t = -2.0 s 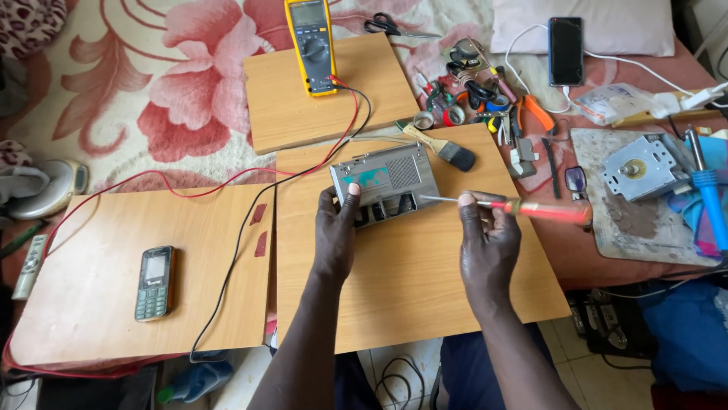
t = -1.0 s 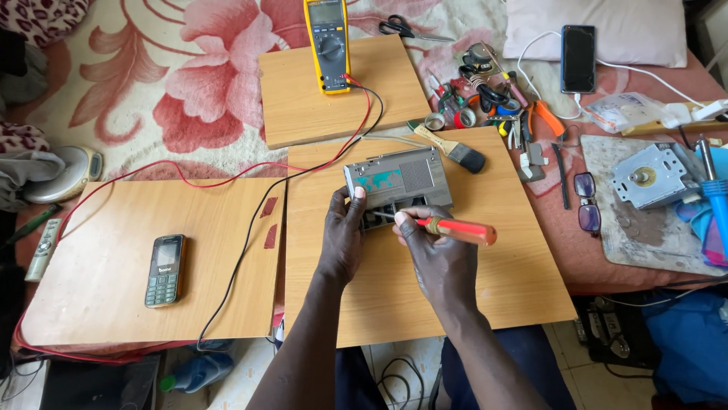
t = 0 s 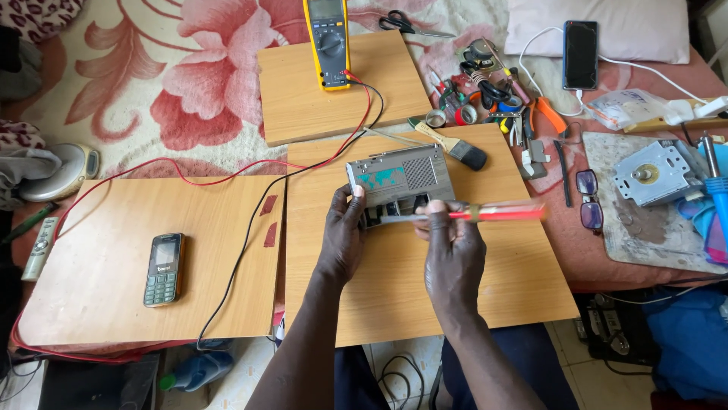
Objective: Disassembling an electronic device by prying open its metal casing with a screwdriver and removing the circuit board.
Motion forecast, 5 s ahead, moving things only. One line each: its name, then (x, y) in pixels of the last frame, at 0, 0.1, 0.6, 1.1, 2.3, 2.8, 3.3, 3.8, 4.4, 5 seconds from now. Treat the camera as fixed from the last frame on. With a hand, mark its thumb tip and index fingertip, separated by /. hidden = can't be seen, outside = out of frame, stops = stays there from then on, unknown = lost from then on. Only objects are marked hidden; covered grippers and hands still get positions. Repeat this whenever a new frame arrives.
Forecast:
gray portable radio: (399, 186) (400, 186) (403, 185) (406, 184) (391, 169) stops
red-handled screwdriver: (466, 214) (470, 202) (388, 203) (389, 166) (453, 184) (436, 190) (421, 193) (426, 183) (430, 195) (425, 186)
left hand: (364, 181)/(369, 179) (364, 184)/(369, 182) (363, 185)/(369, 183) (381, 192)/(375, 184) (366, 182)/(358, 178) stops
right hand: (434, 200)/(428, 205) (446, 197)/(432, 205) (379, 224)/(378, 220) (382, 184)/(382, 186) (441, 181)/(510, 134) (424, 191)/(480, 148) (410, 195)/(429, 161) (419, 182)/(424, 135) (415, 197)/(426, 165) (406, 187)/(427, 151)

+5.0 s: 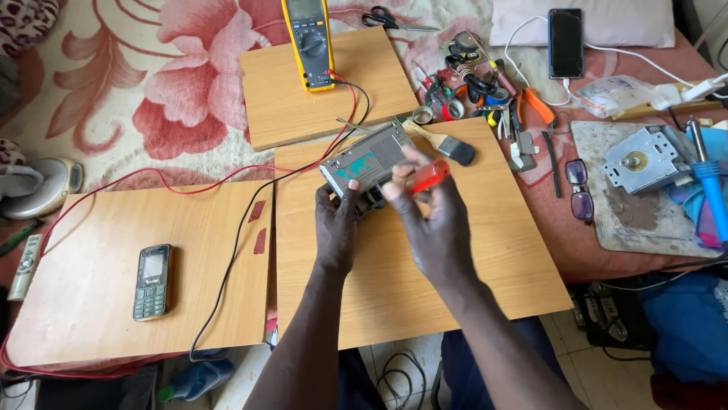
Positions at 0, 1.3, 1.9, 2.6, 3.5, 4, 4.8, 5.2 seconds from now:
gray portable radio: (374, 170) (374, 169) (375, 167) (388, 161) (391, 168) (385, 169) stops
red-handled screwdriver: (409, 186) (397, 181) (396, 173) (404, 162) (387, 172) (382, 154) (381, 149) (388, 144)
left hand: (355, 178)/(344, 181) (355, 178)/(344, 179) (368, 197)/(360, 165) (378, 190)/(381, 165) (385, 198)/(387, 184) (386, 199)/(385, 188) (379, 199)/(382, 194) (384, 197)/(384, 194)
right hand: (389, 188)/(409, 150) (375, 190)/(376, 176) (379, 187)/(382, 179) (387, 177)/(388, 171) (377, 186)/(383, 183) (360, 151)/(369, 116) (357, 137)/(364, 115) (365, 136)/(367, 112)

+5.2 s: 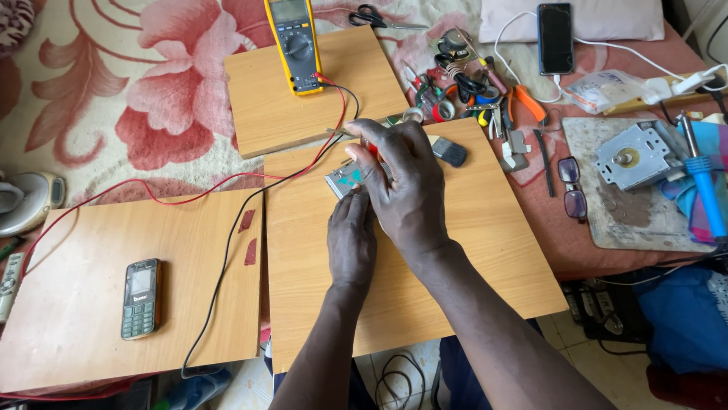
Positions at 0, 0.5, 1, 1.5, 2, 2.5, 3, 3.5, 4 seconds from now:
red-handled screwdriver: (374, 154) (374, 162) (373, 170) (375, 172) (361, 184) (380, 175) (377, 169) (373, 176) (380, 172)
right hand: (351, 146)/(351, 122) (355, 146)/(339, 120) (377, 132)/(367, 107) (357, 183)/(370, 174) (353, 189)/(356, 188) (361, 189)/(363, 176) stops

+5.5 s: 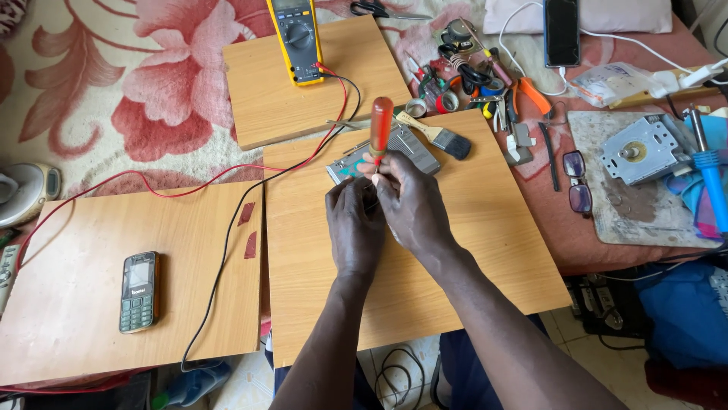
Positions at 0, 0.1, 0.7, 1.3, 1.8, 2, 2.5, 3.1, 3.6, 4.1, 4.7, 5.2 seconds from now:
gray portable radio: (382, 165) (381, 164) (382, 167) (383, 166) (385, 167) (385, 168) (384, 169) (379, 174) (380, 175) (374, 184) stops
red-handled screwdriver: (378, 151) (377, 156) (345, 214) (370, 217) (467, 151) (463, 173) (450, 176) stops
left hand: (382, 197)/(371, 189) (383, 198)/(371, 186) (385, 203)/(377, 200) (380, 204)/(377, 201) (386, 206)/(375, 194) (383, 207)/(369, 198) (379, 200)/(370, 204) (359, 200)/(351, 202) (363, 195)/(326, 185) (333, 204)/(319, 189) (329, 214)/(323, 190) (332, 218)/(325, 194)
right hand: (374, 176)/(365, 159) (377, 177)/(366, 158) (382, 209)/(373, 190) (374, 204)/(374, 203) (455, 188)/(462, 197) (461, 202)/(468, 199) (440, 208)/(443, 189) (431, 186)/(433, 177) (435, 180)/(437, 180) (430, 190)/(429, 189) (432, 193)/(429, 182) (446, 198)/(440, 179)

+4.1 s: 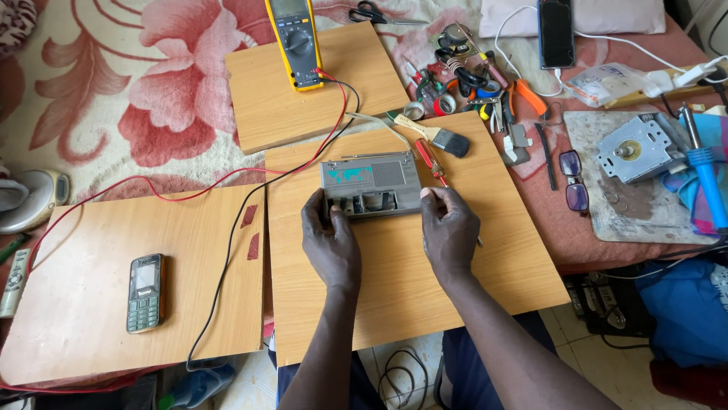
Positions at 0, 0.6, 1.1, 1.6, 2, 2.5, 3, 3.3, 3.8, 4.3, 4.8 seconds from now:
gray portable radio: (372, 186) (372, 188) (373, 191) (373, 188) (374, 186) (375, 179) (375, 181) (369, 192) (382, 198) (394, 196) (392, 193)
left hand: (333, 206)/(319, 191) (328, 216)/(323, 192) (332, 219)/(324, 196) (337, 209)/(323, 191) (332, 210)/(323, 193) (331, 205)/(324, 192) (334, 207)/(326, 194) (342, 222)/(311, 206) (328, 200)/(336, 215) (329, 185)/(368, 218) (329, 180)/(356, 196)
right hand: (427, 191)/(426, 190) (429, 194)/(425, 183) (443, 198)/(436, 179) (431, 212)/(425, 190) (425, 210)/(426, 179) (422, 198)/(433, 165) (423, 201)/(432, 168) (418, 186)/(419, 161) (413, 196)/(427, 173) (353, 219)/(416, 178) (362, 215)/(413, 176)

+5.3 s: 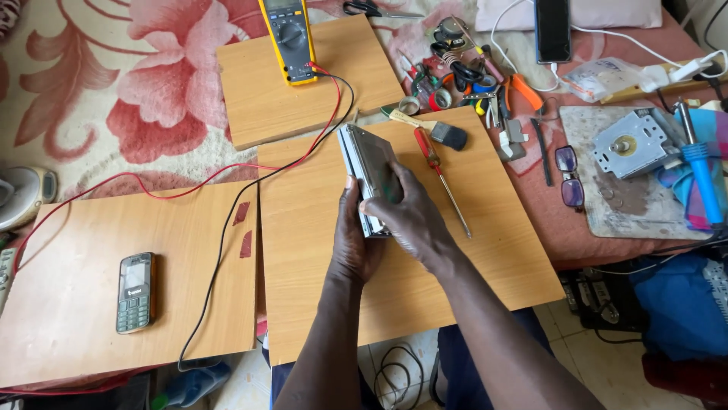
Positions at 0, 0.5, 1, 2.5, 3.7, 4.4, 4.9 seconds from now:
gray portable radio: (371, 180) (373, 178) (361, 180) (372, 214) stops
red-handled screwdriver: (438, 171) (438, 171) (438, 171) (461, 127) (422, 126) (377, 113) (350, 140)
left hand: (352, 177)/(380, 164) (354, 174)/(373, 158) (339, 175)/(369, 161) (319, 183)/(353, 173) (321, 183)/(350, 173) (327, 184)/(338, 166) (326, 182)/(346, 167)
right hand: (357, 203)/(391, 160) (350, 190)/(376, 149) (346, 194)/(377, 158) (441, 148)/(440, 143) (403, 147)/(406, 139) (358, 130)/(368, 126) (344, 160)/(353, 166)

